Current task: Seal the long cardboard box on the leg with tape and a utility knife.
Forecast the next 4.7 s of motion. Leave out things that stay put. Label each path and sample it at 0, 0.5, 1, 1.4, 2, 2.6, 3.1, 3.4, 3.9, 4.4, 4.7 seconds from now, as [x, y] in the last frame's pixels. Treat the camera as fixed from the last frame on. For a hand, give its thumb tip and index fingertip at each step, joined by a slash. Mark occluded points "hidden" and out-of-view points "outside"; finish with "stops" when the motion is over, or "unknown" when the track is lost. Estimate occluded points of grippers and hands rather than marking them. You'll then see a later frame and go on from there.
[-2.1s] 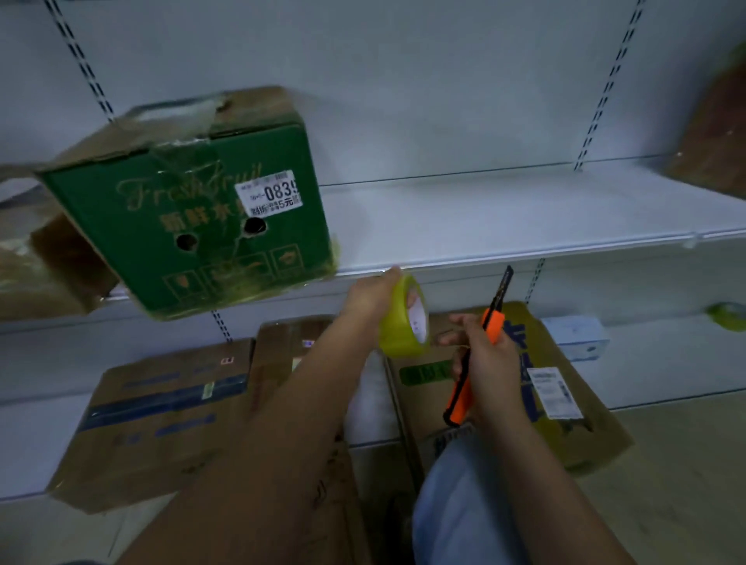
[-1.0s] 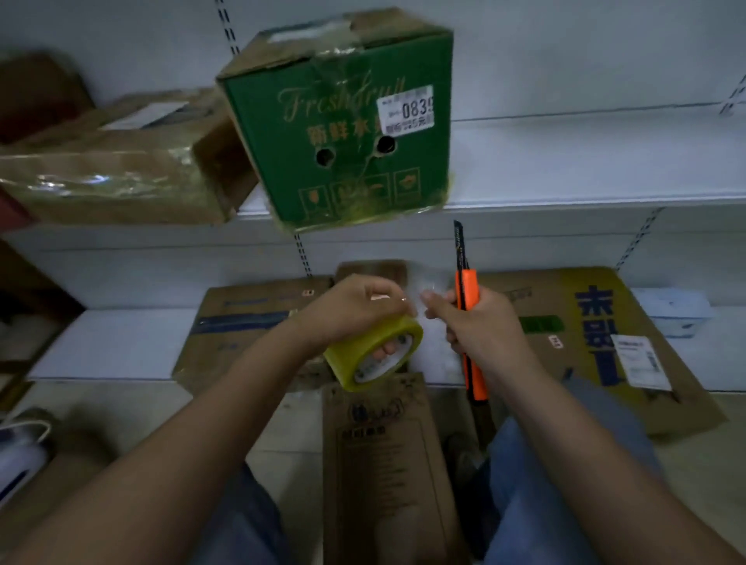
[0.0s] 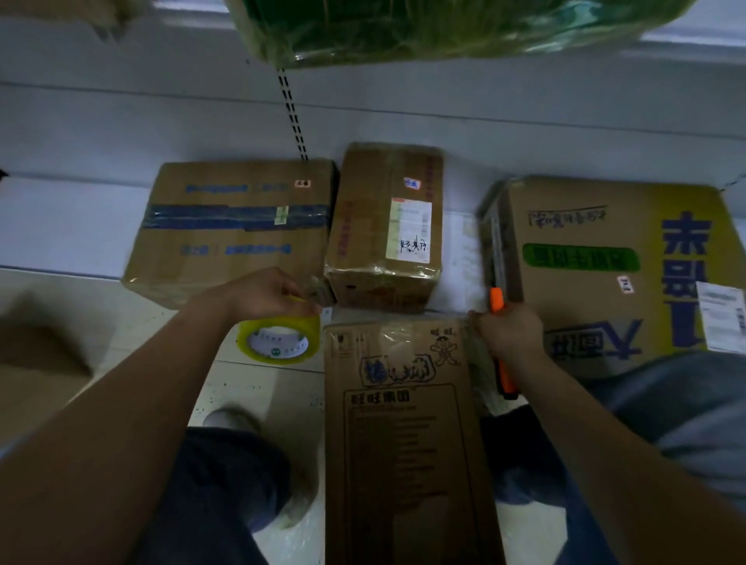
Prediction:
yellow packing tape roll: [279, 335] [284, 352] [290, 368] [287, 378] [278, 393] [258, 387] [254, 394] [249, 395] [185, 383] [318, 302] [297, 338]
orange utility knife: [500, 328] [487, 334] [453, 323] [448, 332] [453, 334] [448, 317] [320, 374] [300, 380] [306, 378] [456, 309] [457, 338]
long cardboard box with cartoon boy print: [406, 448] [406, 448] [406, 448] [406, 448] [406, 448] [406, 448] [406, 448] [406, 448] [406, 448] [406, 474] [403, 475]
left hand: [331, 311]/[308, 318] [321, 328]/[322, 320] [326, 336]/[349, 332] [341, 346]/[331, 351] [332, 354]/[326, 353] [297, 364]/[304, 357] [296, 375]/[303, 371] [287, 375]/[283, 383] [230, 364]/[217, 354] [337, 328]/[322, 305] [355, 341]/[334, 324]
right hand: [473, 313]/[480, 329] [465, 324]/[472, 343] [437, 319]/[431, 312] [425, 325]/[444, 348] [433, 327]/[445, 353] [438, 318]/[458, 332] [301, 374]/[316, 377] [295, 407]/[302, 422] [295, 391]/[304, 367] [447, 337]/[453, 335] [437, 342]/[446, 352]

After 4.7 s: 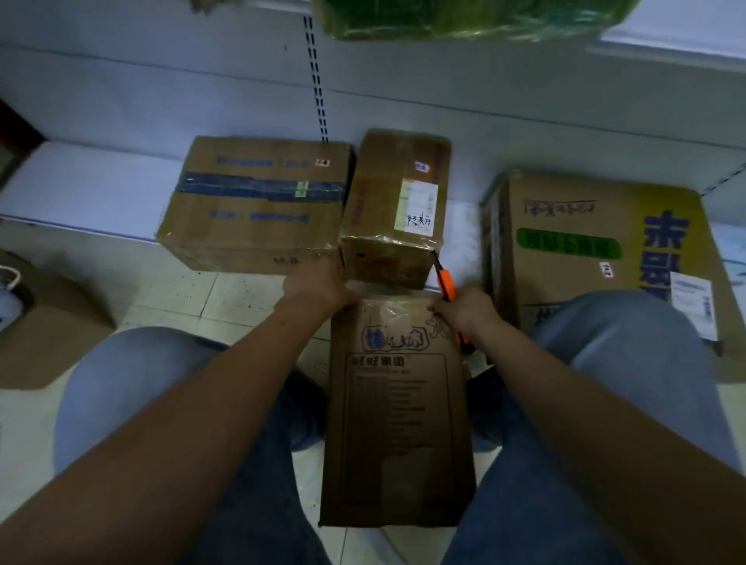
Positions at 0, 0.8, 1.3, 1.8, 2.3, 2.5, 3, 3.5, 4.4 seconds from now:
yellow packing tape roll: [318, 277] [249, 370] [292, 415] [547, 278] [671, 175] [634, 155] [609, 146] [605, 137] [610, 136]
orange utility knife: [451, 296] [419, 292] [440, 334] [743, 190] outside outside outside outside outside
long cardboard box with cartoon boy print: [396, 410] [370, 425] [377, 458] [483, 456] stops
left hand: [364, 289]/[346, 276] [269, 314]/[254, 320] [308, 363]/[311, 365] [595, 204]/[609, 215] outside/[705, 95] [687, 60]/[667, 79] outside/[623, 78] [676, 50]/[577, 93] outside
right hand: [434, 297]/[442, 308] [400, 290]/[403, 310] [435, 348]/[430, 343] [605, 197]/[629, 186] outside outside [674, 20]/outside outside outside

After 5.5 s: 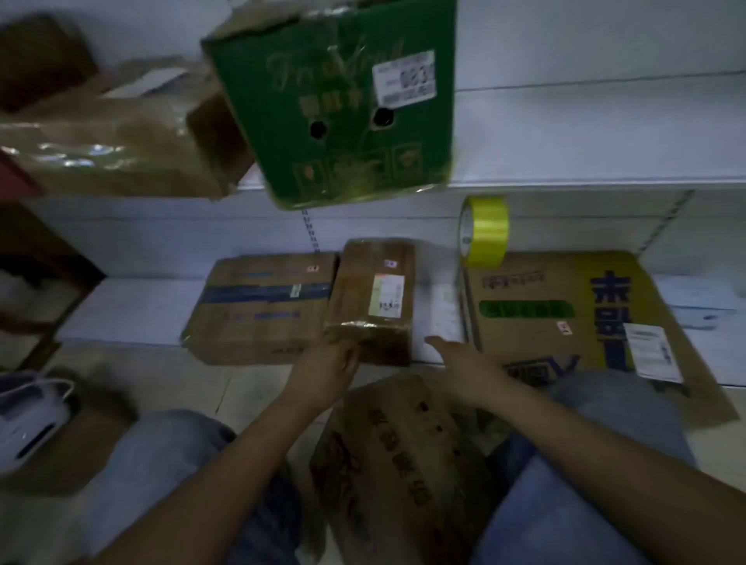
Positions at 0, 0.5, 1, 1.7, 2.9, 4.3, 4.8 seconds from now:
long cardboard box with cartoon boy print: [402, 472] [375, 483] [272, 459] [618, 493] [704, 39] [558, 110] [558, 110]
left hand: [358, 350]/[358, 358] [330, 410]/[323, 426] [192, 410]/[177, 427] [441, 257]/[276, 220] outside [364, 290]/[365, 288] [351, 314]/[339, 315]
right hand: [421, 361]/[422, 338] [369, 403]/[382, 423] [271, 368]/[281, 369] [691, 165]/[652, 237] outside [432, 277]/[429, 276] [388, 311]/[420, 295]

